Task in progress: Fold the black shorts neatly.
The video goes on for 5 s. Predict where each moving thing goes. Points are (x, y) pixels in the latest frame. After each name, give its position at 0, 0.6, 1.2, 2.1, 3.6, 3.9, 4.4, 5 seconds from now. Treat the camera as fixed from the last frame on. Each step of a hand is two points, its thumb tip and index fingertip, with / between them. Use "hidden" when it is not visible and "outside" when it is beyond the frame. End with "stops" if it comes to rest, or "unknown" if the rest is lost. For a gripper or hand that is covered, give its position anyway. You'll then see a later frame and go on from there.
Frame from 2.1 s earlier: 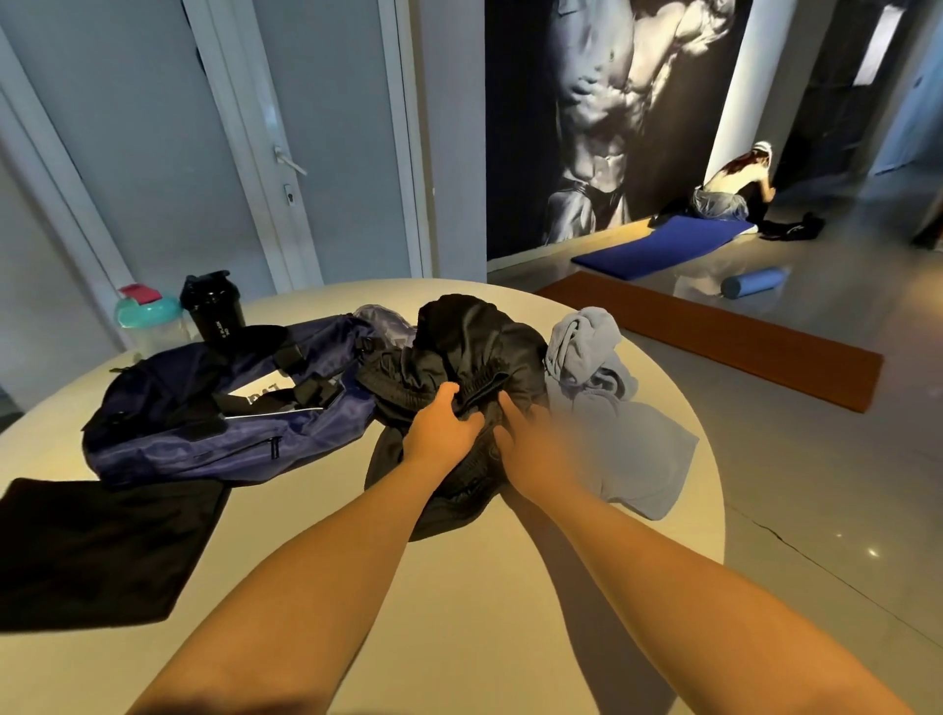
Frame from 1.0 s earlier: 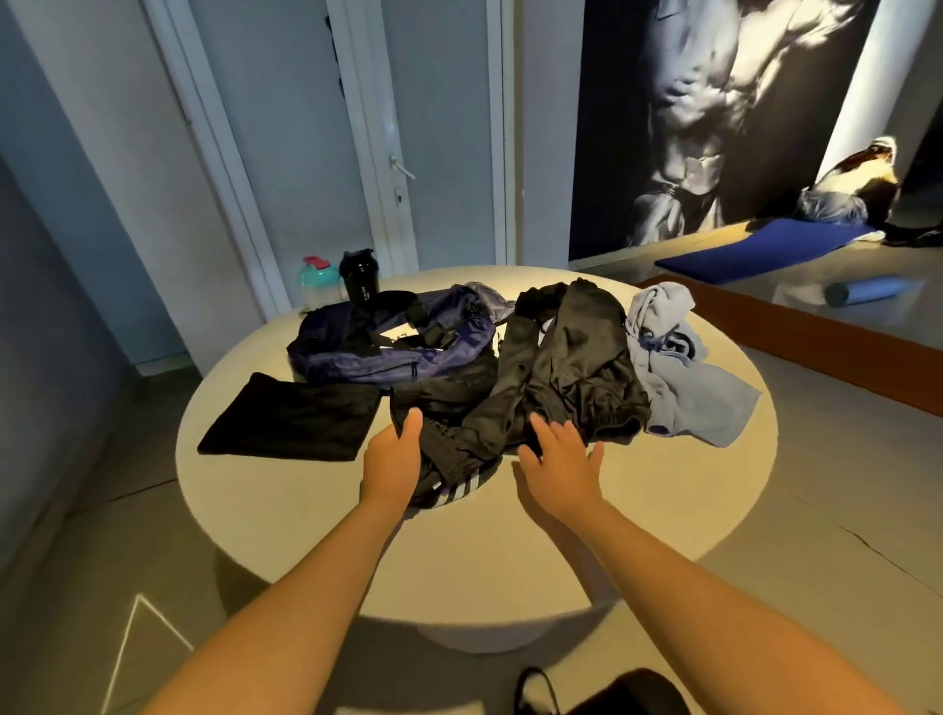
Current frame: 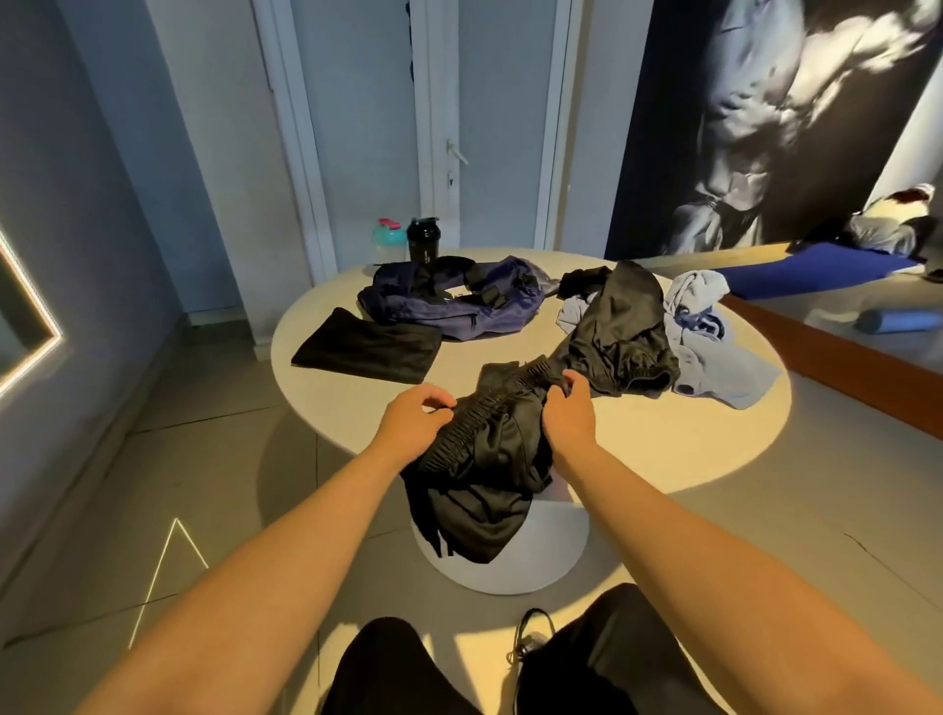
black shorts with white stripes: (483, 457) (490, 454) (547, 477) (517, 466) (525, 469) (523, 468) (524, 480) (540, 483)
left hand: (448, 413)/(455, 409) (444, 381)/(469, 374) (580, 405)/(596, 388) (478, 356)/(476, 375) (538, 391)/(536, 370) (521, 422)/(502, 391) (547, 398)/(532, 409) (524, 343)/(543, 354)
right hand: (556, 385)/(562, 371) (571, 379)/(564, 372) (587, 388)/(594, 368) (570, 371)/(557, 377) (579, 382)/(578, 378) (609, 388)/(618, 377) (562, 424)/(549, 409) (564, 374)/(569, 363)

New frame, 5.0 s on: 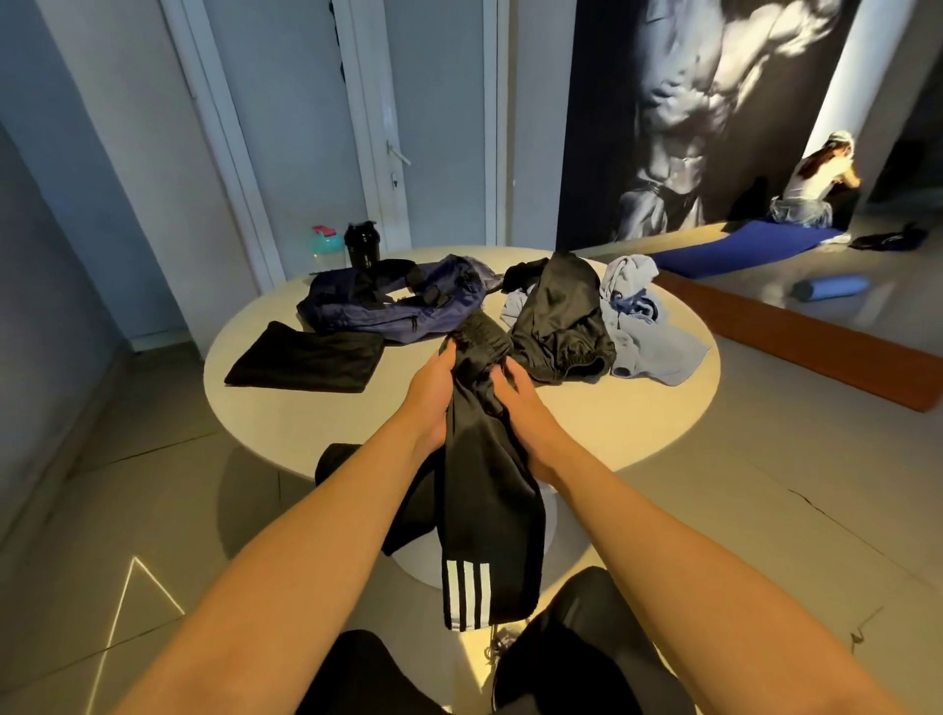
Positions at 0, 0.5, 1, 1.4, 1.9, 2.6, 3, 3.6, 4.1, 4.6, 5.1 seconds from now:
black shorts with white stripes: (479, 479) (465, 469) (468, 470) (430, 458) (428, 488) (443, 468) (439, 476) (426, 470) (431, 476) (448, 480) (440, 486)
left hand: (452, 342)/(474, 350) (413, 347)/(431, 359) (421, 350)/(436, 364) (326, 344)/(337, 354) (417, 395)/(422, 395) (452, 406)/(435, 389) (424, 405)/(428, 380) (425, 427)/(423, 396) (464, 422)/(463, 394) (506, 455)/(515, 424) (486, 425)/(471, 395)
right hand: (490, 370)/(499, 358) (494, 349)/(493, 338) (538, 350)/(527, 330) (485, 351)/(510, 320) (488, 384)/(479, 362) (508, 378)/(493, 356) (470, 402)/(483, 401) (517, 412)/(532, 393) (502, 406)/(516, 393) (524, 419)/(534, 396) (524, 406)/(539, 381)

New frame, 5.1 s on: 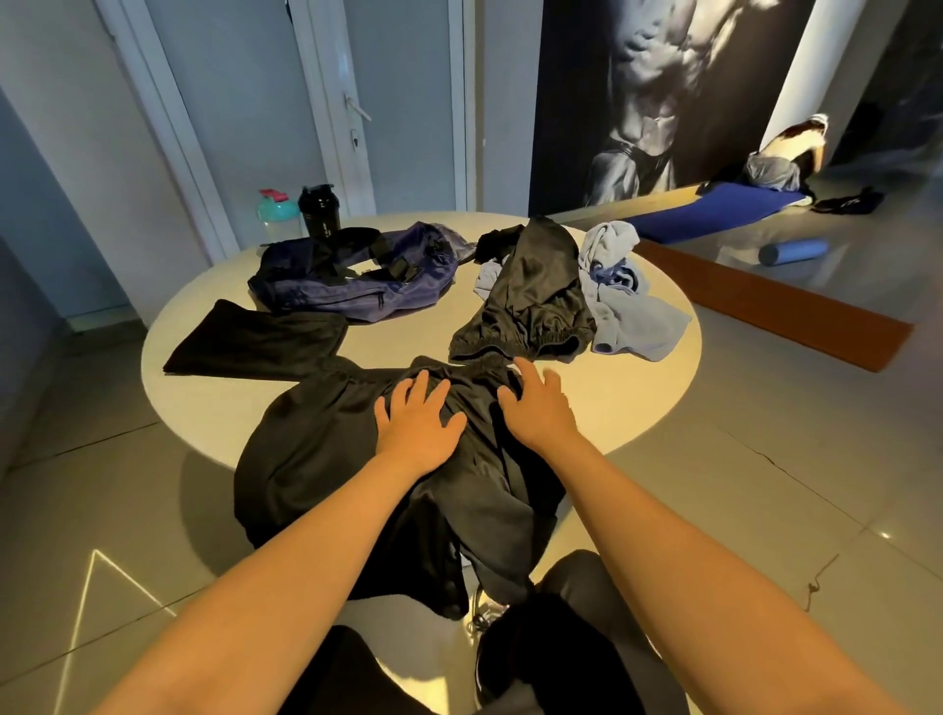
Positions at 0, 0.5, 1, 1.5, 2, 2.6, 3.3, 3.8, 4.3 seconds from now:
left hand: (463, 411)/(446, 379) (470, 410)/(458, 376) (496, 433)/(485, 402) (503, 488)/(503, 452) (501, 508)/(483, 495) (475, 507)/(496, 478) (513, 494)/(515, 453) (483, 430)/(477, 398) (470, 390)/(480, 373)
right hand: (503, 390)/(519, 362) (495, 373)/(509, 348) (511, 409)/(515, 389) (539, 448)/(520, 421) (546, 478)/(548, 431) (547, 504)/(547, 453) (561, 471)/(561, 436) (507, 404)/(507, 382) (482, 359)/(485, 352)

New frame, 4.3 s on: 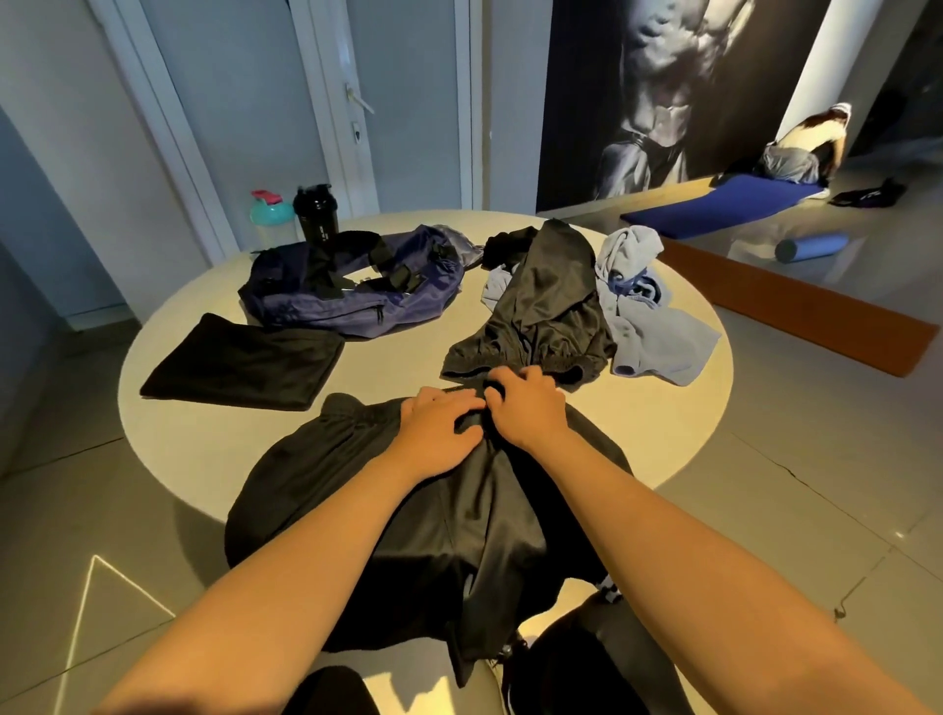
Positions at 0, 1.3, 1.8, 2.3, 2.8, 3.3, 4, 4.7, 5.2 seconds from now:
black shorts with white stripes: (435, 516) (424, 537) (416, 538) (405, 581) (396, 562) (407, 554) (429, 415) (431, 433) (414, 444)
left hand: (478, 422)/(489, 402) (372, 439)/(340, 406) (386, 396)/(372, 385) (381, 390)/(389, 391) (334, 378)/(346, 353) (402, 387)/(392, 372) (403, 306)/(401, 286) (404, 394)/(410, 387) (358, 416)/(381, 404)
right hand: (491, 387)/(495, 377) (452, 445)/(446, 433) (422, 405)/(428, 360) (386, 408)/(385, 382) (411, 417)/(425, 386) (448, 385)/(449, 363) (456, 302)/(456, 282) (450, 359)/(468, 345) (414, 411)/(412, 409)

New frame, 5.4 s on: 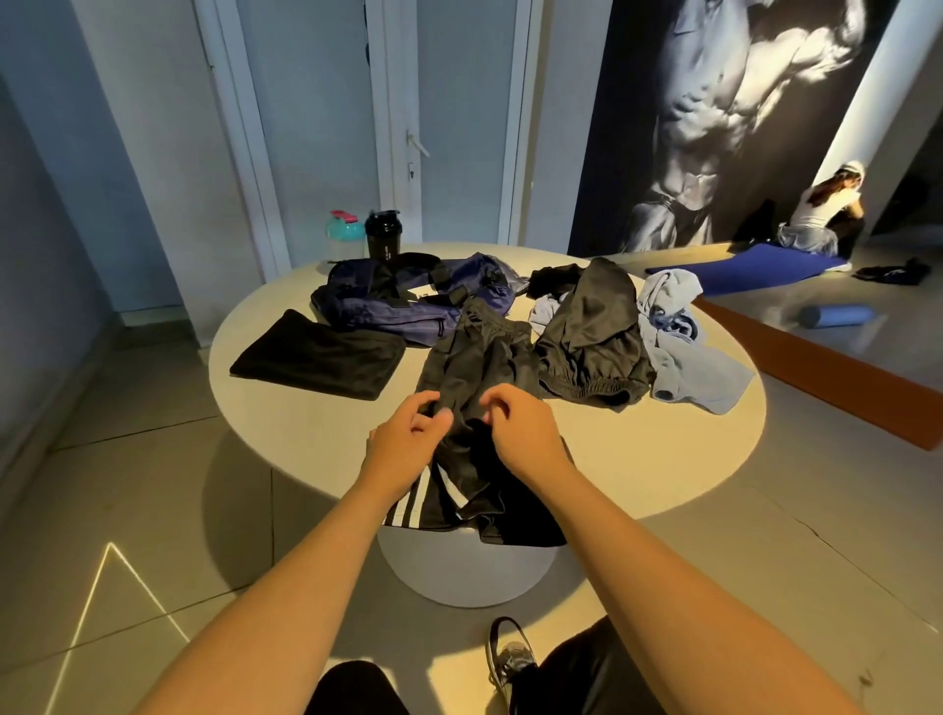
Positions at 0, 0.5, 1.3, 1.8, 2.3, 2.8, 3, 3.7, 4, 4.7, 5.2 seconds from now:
black shorts with white stripes: (471, 431) (475, 430) (489, 439) (493, 445) (497, 454) (488, 469) (485, 455) (488, 380) (487, 391) (497, 414) (500, 415)
left hand: (444, 412)/(447, 399) (400, 419)/(428, 400) (443, 434)/(449, 414) (448, 397)/(458, 393) (452, 397)/(452, 382) (447, 351)/(441, 350) (458, 342)/(437, 336) (465, 294)/(460, 268) (470, 372)/(462, 352) (455, 453)/(468, 440) (479, 431)/(474, 431)
right hand: (499, 409)/(478, 408) (467, 474)/(477, 430) (488, 473)/(499, 442) (495, 420)/(511, 406) (517, 411)/(514, 393) (495, 357)/(498, 352) (492, 341)/(502, 327) (507, 287)/(498, 248) (523, 366)/(509, 345) (523, 453)/(522, 432) (511, 440)/(517, 435)

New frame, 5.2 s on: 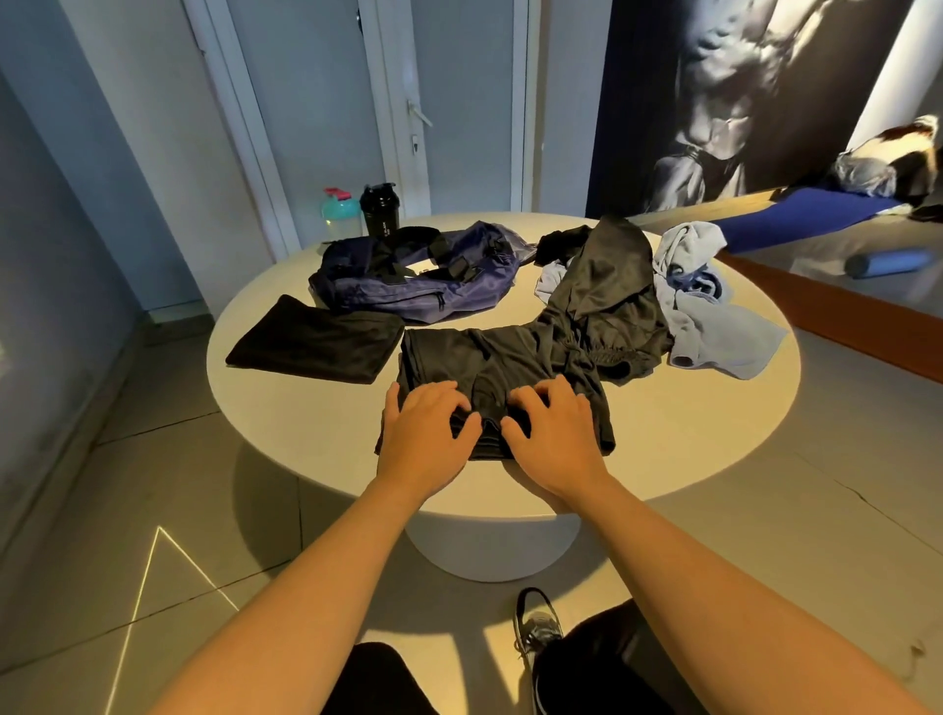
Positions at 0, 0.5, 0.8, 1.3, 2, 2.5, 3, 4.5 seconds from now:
black shorts with white stripes: (497, 391) (498, 388) (508, 389) (477, 388) (460, 384) (450, 389) (454, 394) (492, 377)
left hand: (473, 409)/(471, 409) (493, 411)/(501, 389) (508, 410)/(516, 401) (496, 406)/(508, 399) (443, 381)/(439, 351) (424, 409)/(440, 386) (427, 373)/(429, 351) (460, 402)/(467, 385)
right hand: (509, 417)/(517, 412) (549, 400)/(559, 391) (561, 407)/(576, 393) (517, 387)/(515, 355) (461, 425)/(475, 362) (469, 390)/(453, 385) (459, 407)/(415, 393) (501, 422)/(495, 419)

